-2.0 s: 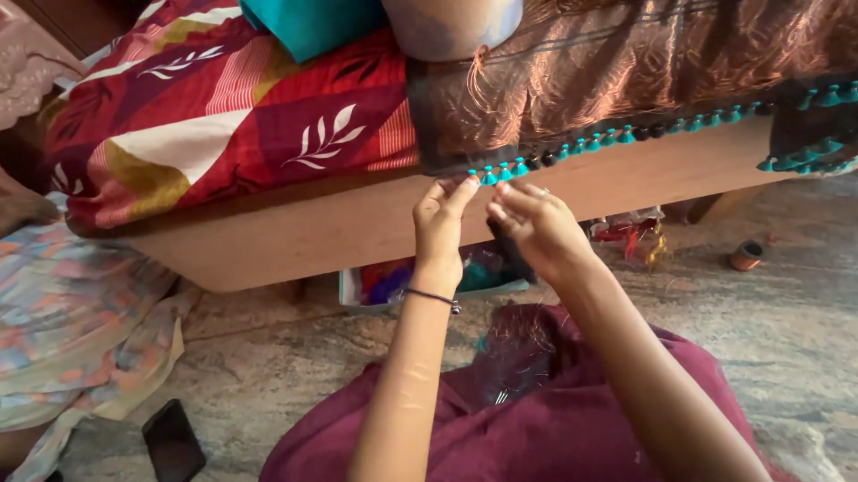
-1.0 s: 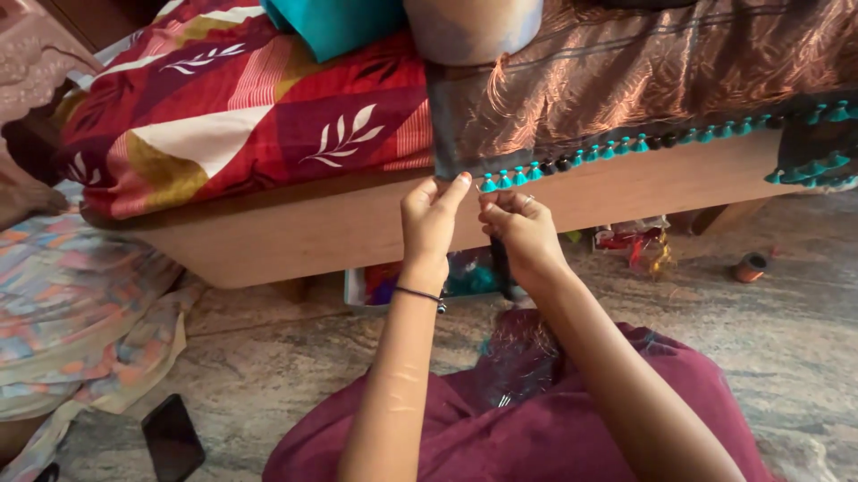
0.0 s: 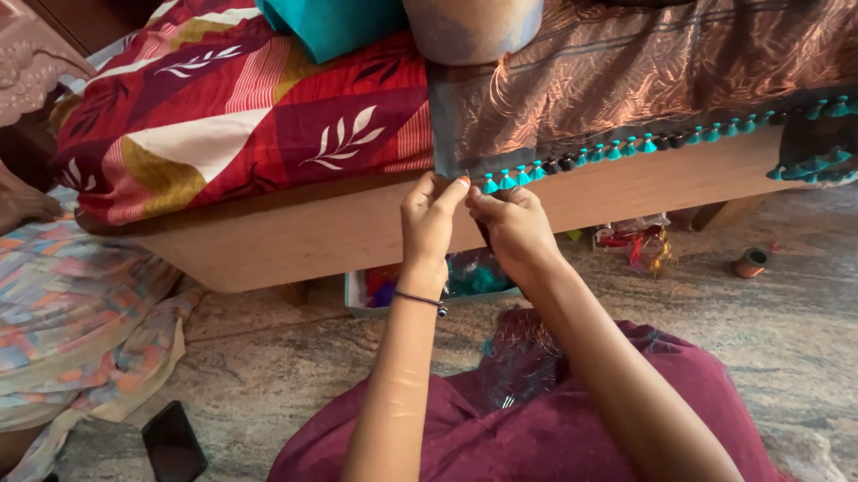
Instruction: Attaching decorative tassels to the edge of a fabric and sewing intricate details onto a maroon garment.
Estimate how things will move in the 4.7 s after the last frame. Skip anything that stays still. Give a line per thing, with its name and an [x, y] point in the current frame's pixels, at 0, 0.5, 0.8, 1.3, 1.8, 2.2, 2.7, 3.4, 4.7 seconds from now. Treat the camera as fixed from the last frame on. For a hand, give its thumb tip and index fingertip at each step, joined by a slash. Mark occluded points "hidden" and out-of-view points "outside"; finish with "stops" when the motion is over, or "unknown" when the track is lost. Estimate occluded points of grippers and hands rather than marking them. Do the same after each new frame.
black thread skein: [485, 237] [489, 246] [504, 276] [505, 274] [497, 245] hidden hidden [502, 258] hidden
needle with black thread: [479, 178] [480, 171] [482, 172] [487, 170] [487, 174] [490, 183] [493, 186] [488, 171] [491, 197]
left hand: [461, 181]/[464, 187] [464, 167]/[469, 180] [469, 169]/[474, 180] [452, 165]/[459, 174] [464, 168]/[470, 178] [477, 172]/[478, 187] [479, 174]/[485, 191] [480, 176]/[491, 186] [462, 179]/[471, 184]
right hand: [476, 193]/[471, 197] [482, 199]/[478, 199] [483, 202]/[480, 201] [487, 200]/[484, 200] [487, 202]/[484, 199] [498, 202]/[494, 196] [504, 204]/[499, 199] [493, 201]/[491, 197] [500, 214]/[500, 209]

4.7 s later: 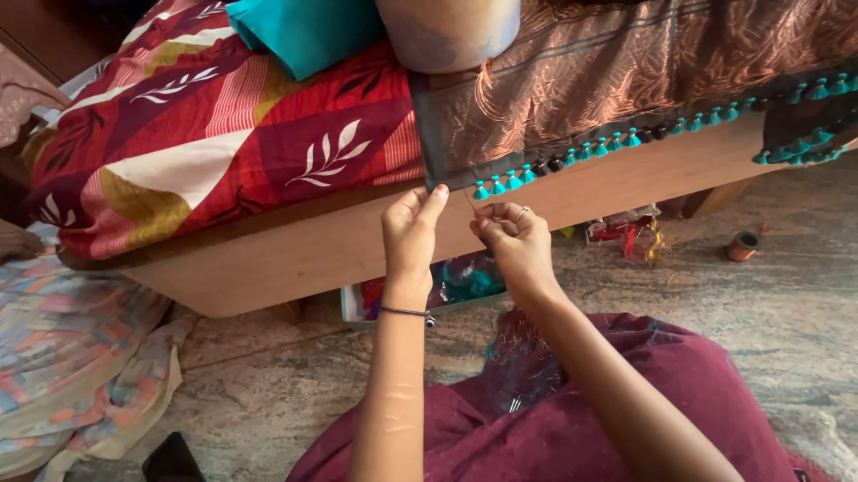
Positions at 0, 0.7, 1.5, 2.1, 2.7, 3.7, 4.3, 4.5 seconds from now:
black thread skein: hidden hidden [484, 277] hidden hidden hidden [441, 239] [445, 244]
needle with black thread: [471, 204] [469, 202] [464, 196] [457, 203] [454, 204] [443, 203] [428, 176] [428, 175]
left hand: [439, 189]/[448, 193] [439, 188]/[448, 192] [438, 189]/[446, 194] [438, 188]/[445, 197] [437, 189]/[444, 196] [423, 189]/[429, 193] stops
right hand: [481, 219]/[480, 214] [479, 219]/[477, 216] [473, 215]/[469, 213] [467, 220]/[466, 215] [464, 220]/[464, 218] [455, 222]/[453, 218] [436, 210]/[433, 210] [437, 207]/[435, 207]

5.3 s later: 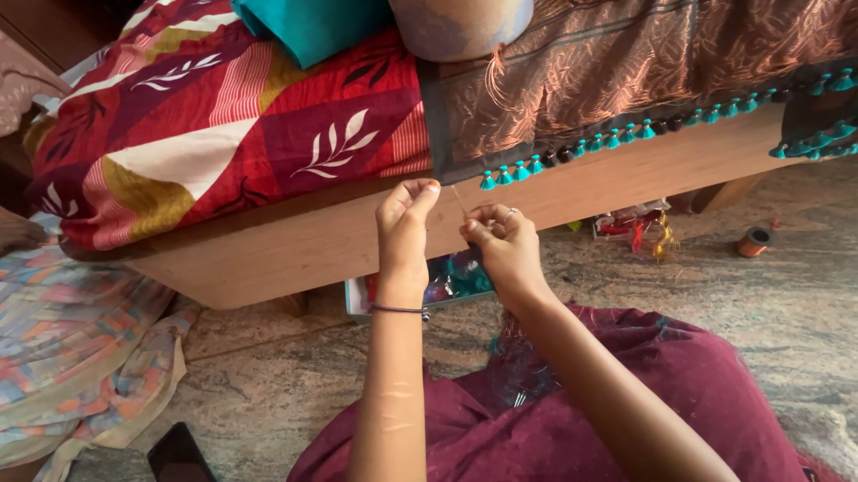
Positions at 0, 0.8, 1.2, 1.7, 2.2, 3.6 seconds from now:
black thread skein: [477, 254] [479, 247] [471, 239] [461, 229] [474, 265] [478, 280]
needle with black thread: [459, 199] [461, 194] [460, 196] [446, 168] [455, 205] [449, 199]
right hand: [468, 221]/[467, 220] [470, 213]/[469, 209] [468, 214]/[468, 210] [458, 198]/[456, 194] [466, 227]/[464, 226] [456, 217]/[456, 214]

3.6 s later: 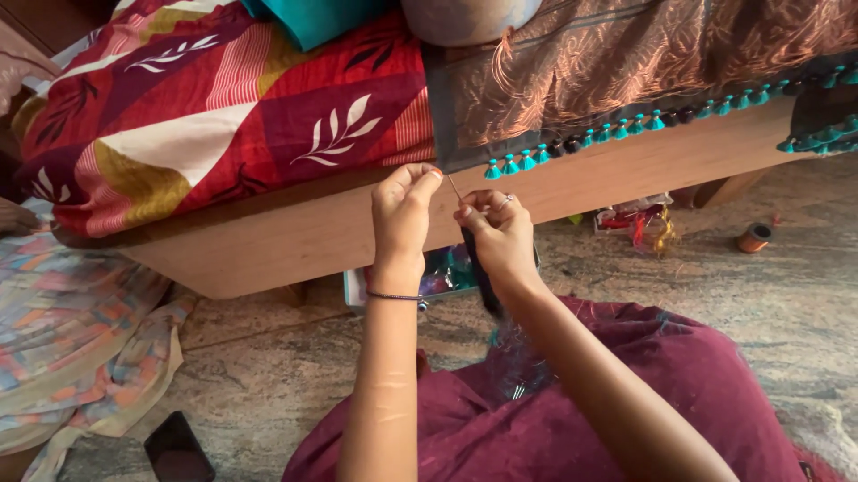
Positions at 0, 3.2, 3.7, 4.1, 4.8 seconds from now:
right hand: [460, 207]/[461, 204] outside outside outside outside

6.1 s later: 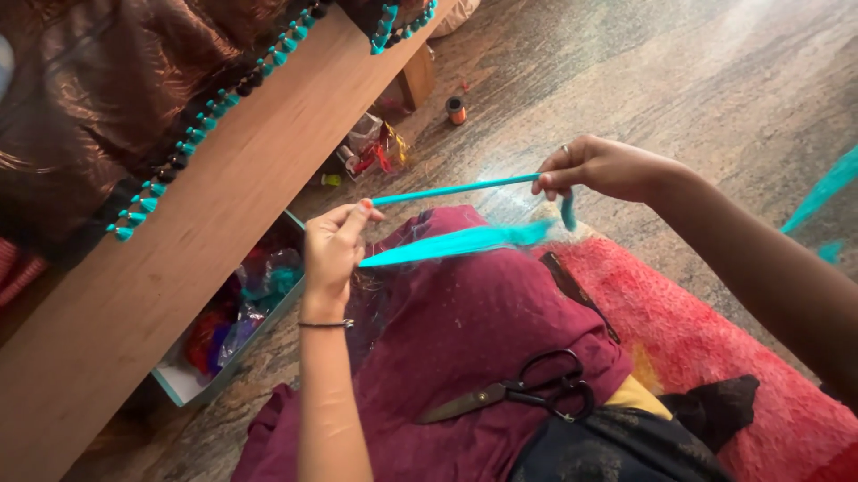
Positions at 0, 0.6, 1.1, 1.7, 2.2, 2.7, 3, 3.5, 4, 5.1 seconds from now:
turquoise thread skein: [449, 225] [392, 311] [378, 353] [367, 387] [390, 359] [395, 354] [392, 354] [390, 357] [387, 364] [358, 384]
brown comb: [576, 292] [576, 292] [576, 292] [576, 292] [551, 275] [512, 232] [500, 291] [540, 224] [562, 263] [562, 263]
left hand: [365, 204]/[380, 221] [277, 360]/[295, 367] [286, 422]/[300, 426] [483, 299]/[467, 289] [457, 310]/[451, 303] [458, 322]/[451, 318] [460, 328]/[455, 325] [463, 334]/[459, 331] [433, 317]/[428, 327] [383, 352]/[376, 362]
right hand: [545, 182]/[538, 194] [508, 213]/[503, 220] [495, 251]/[491, 250] [492, 290]/[491, 291] [548, 281]/[560, 266] [522, 253]/[519, 249] [534, 277]/[521, 271] [540, 246]/[534, 233] [464, 332]/[437, 315] [459, 314]/[458, 319]

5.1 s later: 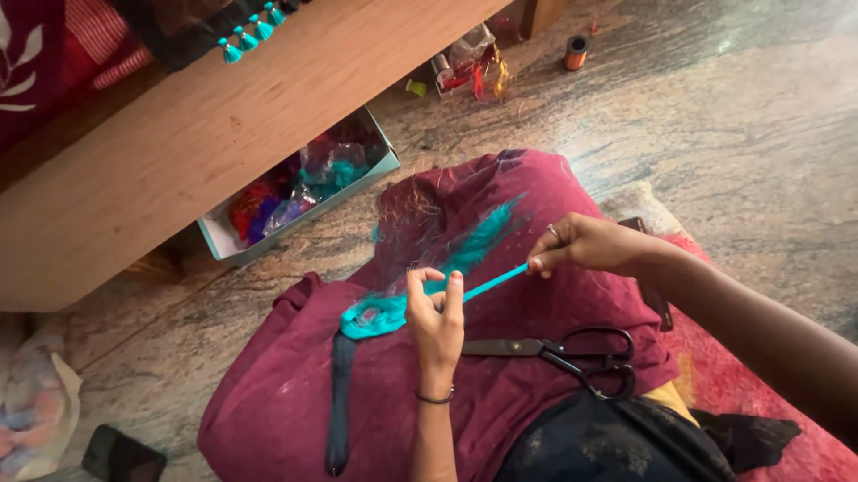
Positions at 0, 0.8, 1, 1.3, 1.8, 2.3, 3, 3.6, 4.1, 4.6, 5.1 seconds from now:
turquoise thread skein: [416, 295] [412, 291] [415, 295] [413, 290] [390, 282] [390, 272] [430, 272] [445, 262] [402, 281] [395, 287] [420, 276]
long steel needle: hidden hidden hidden hidden hidden hidden [677, 154] [697, 137] [463, 220] [487, 244] [468, 244]
bunch of spare needles: hidden hidden [394, 272] [394, 272] hidden hidden [674, 151] [678, 162] stops
left hand: [455, 273]/[442, 280] [515, 263]/[503, 264] [515, 288]/[496, 286] [479, 304]/[473, 299] [431, 294]/[428, 292] [432, 290]/[429, 287] [449, 296]/[447, 291] [450, 265]/[450, 263] [443, 254]/[448, 254] [451, 254]/[455, 253] [459, 256]/[462, 252]
right hand: [537, 266]/[532, 271] [526, 274]/[517, 273] [522, 292]/[510, 293] [493, 295]/[489, 299] [389, 272]/[387, 273] [386, 228]/[392, 225] [675, 173]/[679, 165] [695, 137]/[697, 138] [483, 220]/[477, 215] [481, 246]/[483, 244] [487, 245]/[491, 249]

